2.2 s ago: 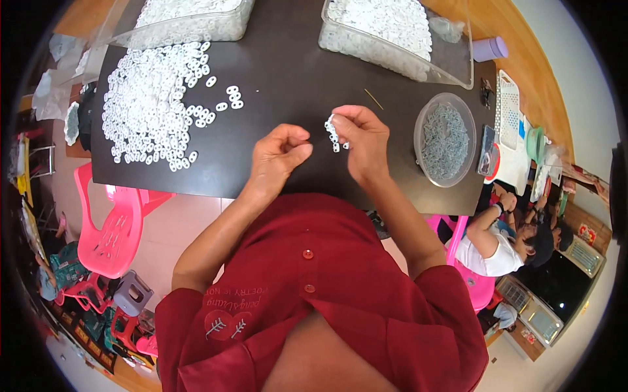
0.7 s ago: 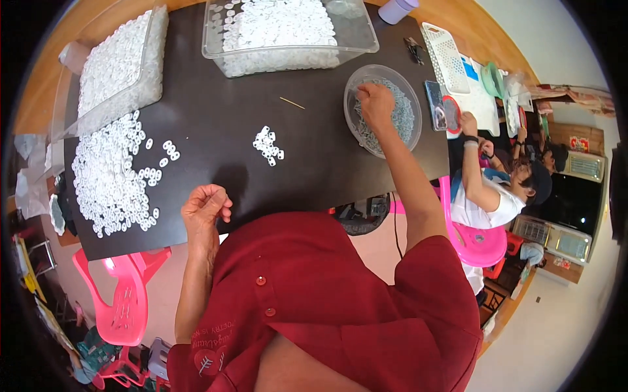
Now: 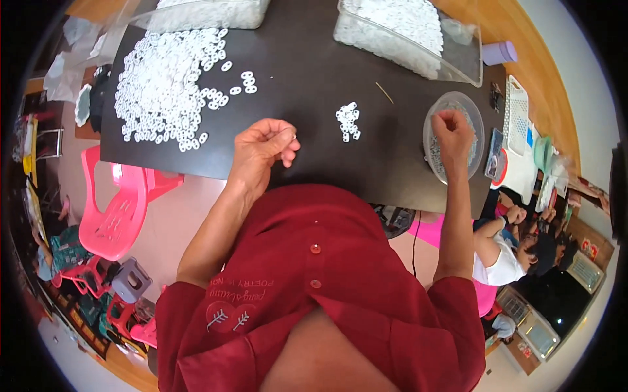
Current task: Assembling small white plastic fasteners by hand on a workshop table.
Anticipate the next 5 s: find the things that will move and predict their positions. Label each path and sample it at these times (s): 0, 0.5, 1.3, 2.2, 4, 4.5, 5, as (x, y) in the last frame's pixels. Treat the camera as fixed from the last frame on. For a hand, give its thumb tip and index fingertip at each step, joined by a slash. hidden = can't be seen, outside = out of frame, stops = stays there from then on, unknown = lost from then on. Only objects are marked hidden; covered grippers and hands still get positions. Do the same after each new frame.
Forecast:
white plastic fastener body: (293, 135) (285, 138) (276, 141) (231, 143) (244, 135) (266, 130) (265, 124)
small metal spring: hidden (294, 138) (281, 140) (234, 138) (247, 131) (269, 127) (269, 121)
white oval two-hole cap: (251, 89) (251, 89) (251, 89) (251, 89) (269, 125) (278, 123) (270, 122)
left hand: (290, 129)/(292, 133) (282, 136)/(287, 135) (277, 142)/(281, 140) (227, 142)/(233, 140) (240, 135)/(245, 133) (262, 130)/(265, 128) (257, 119)/(261, 118)
right hand: (435, 116)/(438, 117) (300, 140)/(300, 132) (285, 140)/(286, 134) (259, 91)/(259, 89) (275, 122)/(271, 116) (286, 117)/(280, 113) (280, 118)/(272, 114)

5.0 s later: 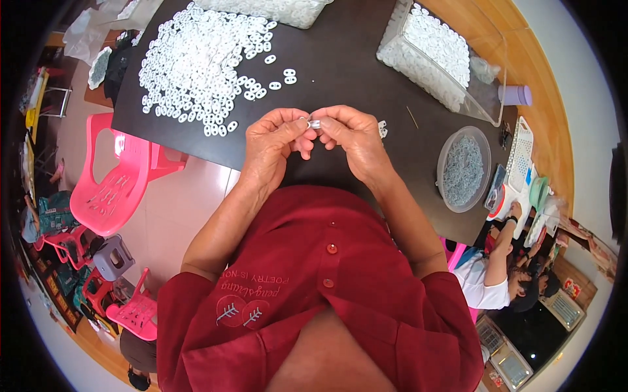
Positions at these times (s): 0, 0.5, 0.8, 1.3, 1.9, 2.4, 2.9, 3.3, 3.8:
left hand: (302, 118)/(305, 118) (305, 123)/(307, 122) (306, 125)/(306, 124) (307, 129)/(307, 127) unknown

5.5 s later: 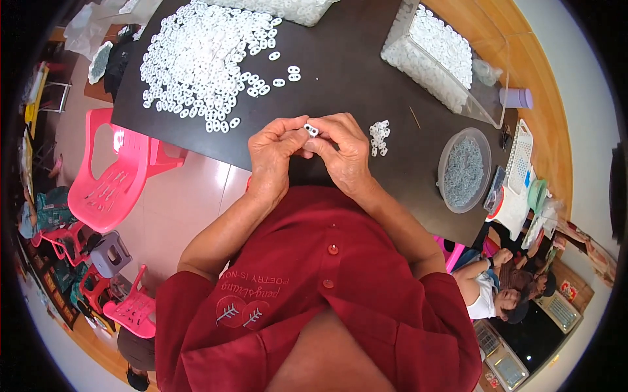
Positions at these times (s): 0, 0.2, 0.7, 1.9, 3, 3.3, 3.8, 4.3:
white plastic fastener body: hidden hidden hidden hidden hidden hidden (383, 125) (376, 112)
left hand: (303, 130)/(307, 122) (302, 129)/(308, 124) (303, 131)/(307, 127) (300, 141)/(307, 134) (420, 247)/(437, 228) (431, 326)/(454, 299) (289, 146)/(299, 134) (250, 135)/(257, 125)
right hand: (312, 141)/(312, 122) (312, 140)/(313, 122) (309, 143)/(316, 127) (308, 147)/(316, 133) (486, 82)/(490, 70) (417, 138)/(417, 130) (391, 127)/(392, 118) (378, 113)/(380, 109)

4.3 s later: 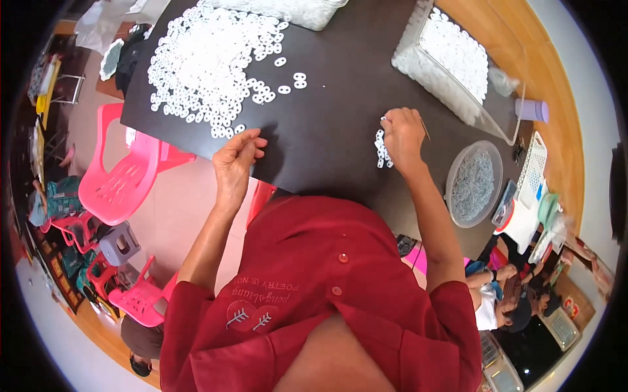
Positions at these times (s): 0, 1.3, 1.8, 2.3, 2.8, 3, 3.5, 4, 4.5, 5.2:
white plastic fastener body: (384, 120) hidden (331, 170) (342, 165) (354, 160) (344, 159) (322, 162) (322, 160) (316, 155) (313, 154)
small metal spring: hidden hidden hidden hidden hidden (365, 158) (329, 164) (328, 162) (322, 157) (318, 154)
left hand: (252, 142)/(259, 132) (337, 161)/(336, 158) (336, 168)/(334, 165) unknown
right hand: (385, 121)/(388, 117) (451, 174)/(452, 173) (453, 178)/(454, 178) (460, 175)/(461, 175) (422, 172)/(425, 167) (375, 162)/(376, 155) (336, 165)/(339, 158) (334, 163)/(337, 155) (327, 158)/(328, 152) (325, 153)/(324, 153)

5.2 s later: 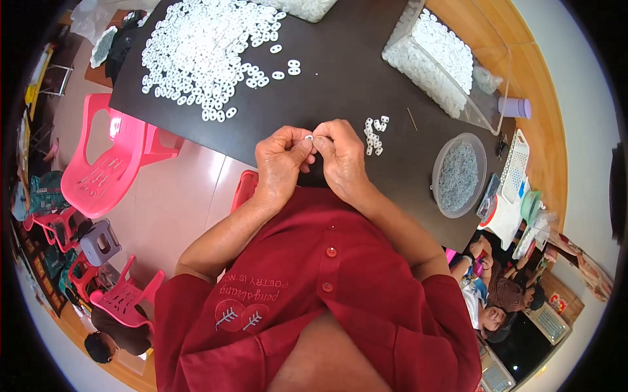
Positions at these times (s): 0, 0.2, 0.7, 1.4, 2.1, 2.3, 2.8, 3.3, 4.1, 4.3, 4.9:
white plastic fastener body: (308, 138) (301, 136) (268, 127) (268, 119) (286, 120) (298, 124) (313, 131) (311, 132) (312, 130) stops
small metal spring: (313, 138) (305, 135) (275, 127) (274, 117) (293, 118) (306, 121) (319, 129) (317, 132) hidden hidden hidden
white oval two-hole cap: (293, 71) (293, 71) (295, 73) (297, 92) (319, 112) (324, 116) (326, 126) (322, 126) stops
left hand: (310, 138)/(313, 138) (302, 136)/(305, 136) (267, 126)/(270, 126) (267, 117)/(270, 117) (288, 119)/(289, 117) (301, 124)/(303, 120) (314, 132)/(315, 123) (313, 135)/(314, 121) (315, 132)/(318, 120) (314, 132)/(316, 119) (309, 126)/(313, 119)
right hand: (320, 138)/(319, 137) (313, 137)/(311, 136) (305, 80)/(298, 76) (312, 90)/(299, 84) (320, 113)/(318, 106) (329, 118)/(325, 110) (332, 126)/(329, 118) (328, 127)/(325, 119) (325, 130)/(321, 121) (325, 131)/(319, 121) (319, 135)/(320, 118)

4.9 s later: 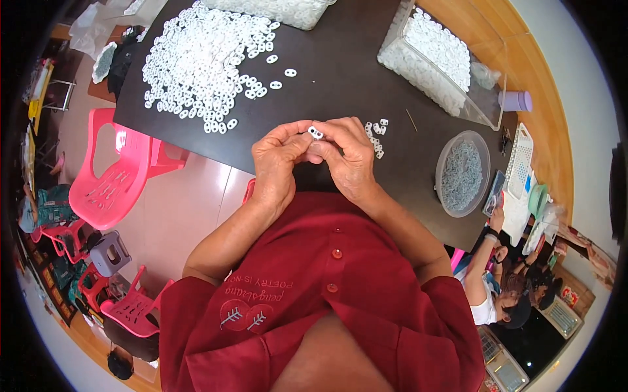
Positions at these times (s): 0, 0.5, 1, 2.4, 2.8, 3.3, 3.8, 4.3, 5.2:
white plastic fastener body: (312, 135) (311, 138) (307, 135) (312, 132) (496, 82) hidden hidden hidden hidden
white oval two-hole cap: (315, 132) (314, 135) (309, 132) (314, 131) (497, 80) hidden hidden hidden hidden
white plastic fastener body: hidden hidden hidden hidden hidden hidden (373, 133) (362, 132) (343, 131)
left hand: (306, 133)/(311, 126) (306, 135)/(310, 130) (301, 137)/(304, 122) (303, 129)/(308, 119) (238, 125)/(236, 113) (241, 123)/(240, 114) (333, 114)/(338, 108) (345, 129)/(351, 126) (342, 115)/(343, 106)
right hand: (318, 142)/(317, 124) (315, 144)/(319, 126) (307, 141)/(314, 125) (316, 133)/(321, 122) (494, 91)/(503, 82) (499, 90)/(505, 79) (396, 160)/(398, 154) (395, 155)/(396, 150) (375, 135)/(376, 130)

